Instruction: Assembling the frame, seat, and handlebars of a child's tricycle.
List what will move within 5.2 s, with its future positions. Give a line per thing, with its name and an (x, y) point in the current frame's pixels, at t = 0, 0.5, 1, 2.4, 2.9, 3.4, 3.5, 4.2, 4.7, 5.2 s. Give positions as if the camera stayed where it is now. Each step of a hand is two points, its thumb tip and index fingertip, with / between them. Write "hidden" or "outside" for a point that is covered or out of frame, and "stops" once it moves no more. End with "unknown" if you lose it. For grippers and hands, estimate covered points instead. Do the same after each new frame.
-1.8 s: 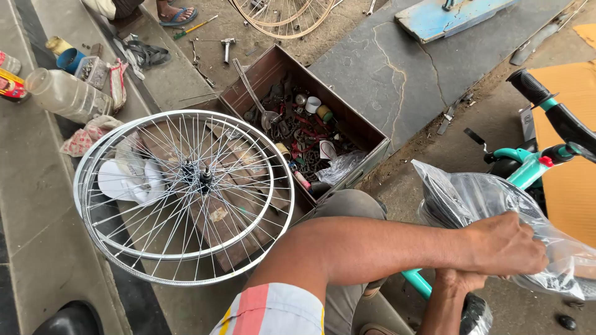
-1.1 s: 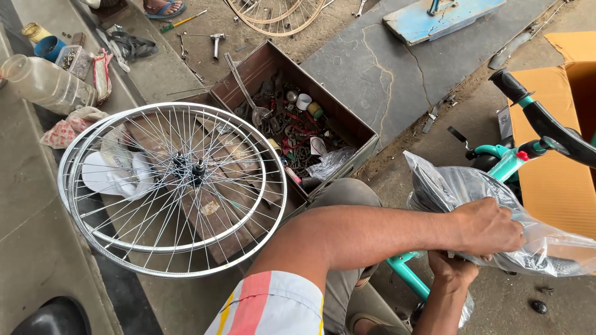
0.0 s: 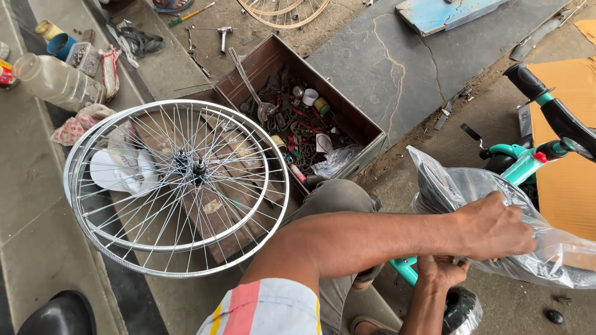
teal tricycle with plastic-wrapped seat: (475, 191) (476, 194) (473, 191) (476, 186) (490, 199) (481, 205) (478, 205) (480, 208) stops
left hand: (509, 244)/(508, 239) (497, 237)/(499, 243) (490, 257)/(503, 237) (488, 260)/(503, 233) (471, 320)/(467, 315) (409, 197)/(429, 204) (410, 201)/(429, 206) (409, 205)/(435, 217) (409, 213)/(433, 222) (408, 215)/(438, 229)
right hand: (468, 255)/(464, 230) (464, 245)/(461, 226) (466, 245)/(460, 233) (470, 233)/(455, 231) (471, 240)/(462, 242) (478, 250)/(464, 243) (479, 251)/(465, 242) (481, 253)/(462, 247) (466, 250)/(456, 249) (468, 256)/(459, 255)

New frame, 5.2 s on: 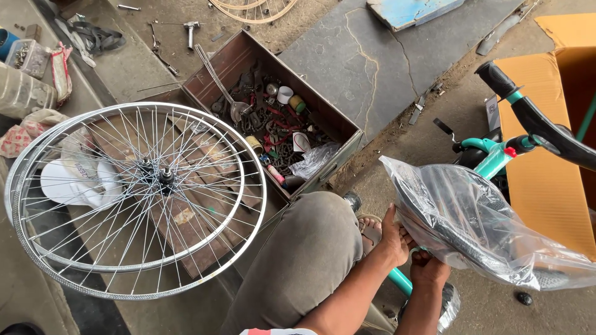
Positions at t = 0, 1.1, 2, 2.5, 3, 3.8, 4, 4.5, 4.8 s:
teal tricycle with plastic-wrapped seat: (456, 198) (464, 194) (472, 201) stops
left hand: (387, 206)/(416, 217) (398, 212)/(422, 223) (399, 215)/(437, 215) (414, 230)/(421, 232) (409, 225)/(445, 224) (411, 217)/(434, 217) (416, 228)/(420, 233) (401, 225)/(441, 228) (398, 213)/(433, 226)
right hand: (445, 242)/(436, 241) (465, 206)/(468, 232) (458, 218)/(464, 245) (461, 216)/(467, 240) (460, 216)/(467, 238) (456, 218)/(464, 239) (456, 218)/(464, 240) (459, 221)/(468, 243) (454, 223)/(464, 243)

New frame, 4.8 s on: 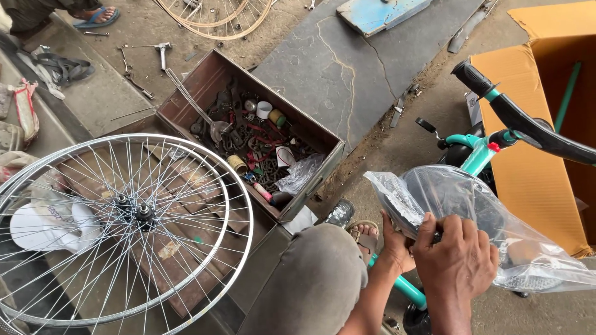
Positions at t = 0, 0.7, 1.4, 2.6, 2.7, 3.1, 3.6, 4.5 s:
left hand: (381, 211)/(416, 220) (398, 220)/(430, 213) (396, 217)/(426, 211) (386, 217)/(418, 211) (383, 215)/(414, 211) (386, 213)/(415, 209) (387, 215)/(414, 207) (343, 152)/(360, 152)
right hand: (430, 216)/(443, 235) (439, 215)/(450, 236) (435, 216)/(448, 234) (431, 217)/(443, 235) (429, 218)/(440, 236) (426, 218)/(437, 237) (425, 215)/(431, 234) (442, 230)/(461, 203)

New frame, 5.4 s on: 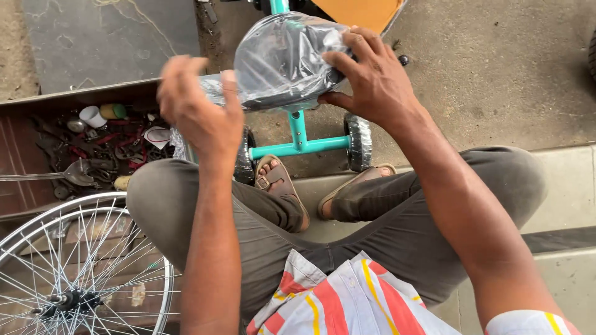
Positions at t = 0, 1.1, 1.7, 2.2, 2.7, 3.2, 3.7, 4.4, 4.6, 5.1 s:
teal tricycle with plastic-wrapped seat: (287, 61) (288, 50) (292, 49) (290, 40) (300, 64) (300, 64) (317, 86) (320, 77) stops
open cardboard box: (363, 11) (363, 11) (395, 28) (410, 36) (469, 62) (494, 88) stops
left hand: (240, 73)/(220, 64) (329, 93)/(315, 63) (317, 124)/(304, 89) (297, 112)/(290, 86) (324, 96)/(319, 63) (355, 63)/(337, 30) (373, 78)/(350, 61) (371, 76)/(346, 62) (360, 80)/(338, 67) (365, 72)/(342, 68)
right hand: (323, 103)/(325, 51) (334, 97)/(338, 57) unknown

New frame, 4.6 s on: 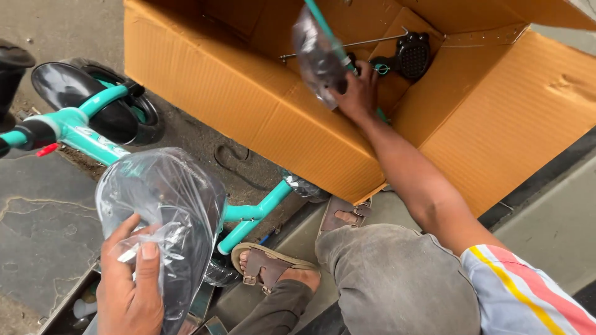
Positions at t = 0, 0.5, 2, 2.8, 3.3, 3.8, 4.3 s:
teal tricycle with plastic-wrapped seat: (158, 203) (163, 202) (145, 231) stops
open cardboard box: (349, 84) (349, 84) (349, 84) (344, 88) (319, 73) (316, 66) (245, 78)
long teal metal pole: (331, 37) (331, 37) (309, 45) (335, 71) (293, 74) (287, 38) (231, 21)
small black part in a plastic bag: (319, 61) (323, 67) (303, 110) stops
left hand: (149, 245)/(136, 224) (148, 233)/(144, 217) (261, 228)/(253, 214) (388, 213)/(387, 183) (348, 202)/(351, 190) (356, 190)/(361, 181) (282, 148)/(271, 129)
right hand: (330, 92)/(346, 75) (334, 93)/(350, 75) (368, 127)/(378, 111) (382, 141)/(396, 140) (316, 101)/(319, 81) (241, 17)/outside (221, 22)/(238, 34)

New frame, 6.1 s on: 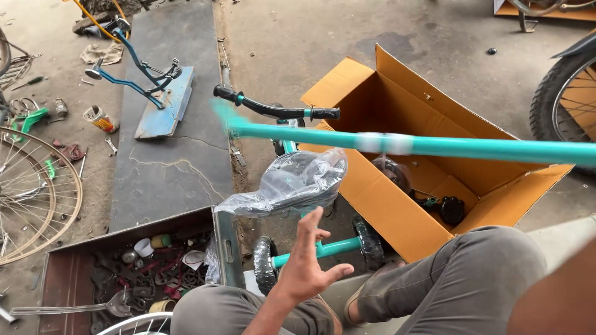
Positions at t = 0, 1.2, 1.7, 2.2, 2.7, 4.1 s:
long teal metal pole: (410, 145) (418, 206) (409, 217) (435, 227) (414, 220) (390, 221)
left hand: (350, 268)/(317, 208) (336, 271)/(329, 258) (343, 277)/(331, 251) (328, 280)/(324, 266) (327, 264)/(313, 260) (380, 237)/(372, 199)
right hand: (592, 131)/(546, 140) (506, 160)/(473, 154) (499, 175)/(464, 183) (545, 181)/(524, 201) (564, 161)/(542, 153) (436, 200)/(419, 194)

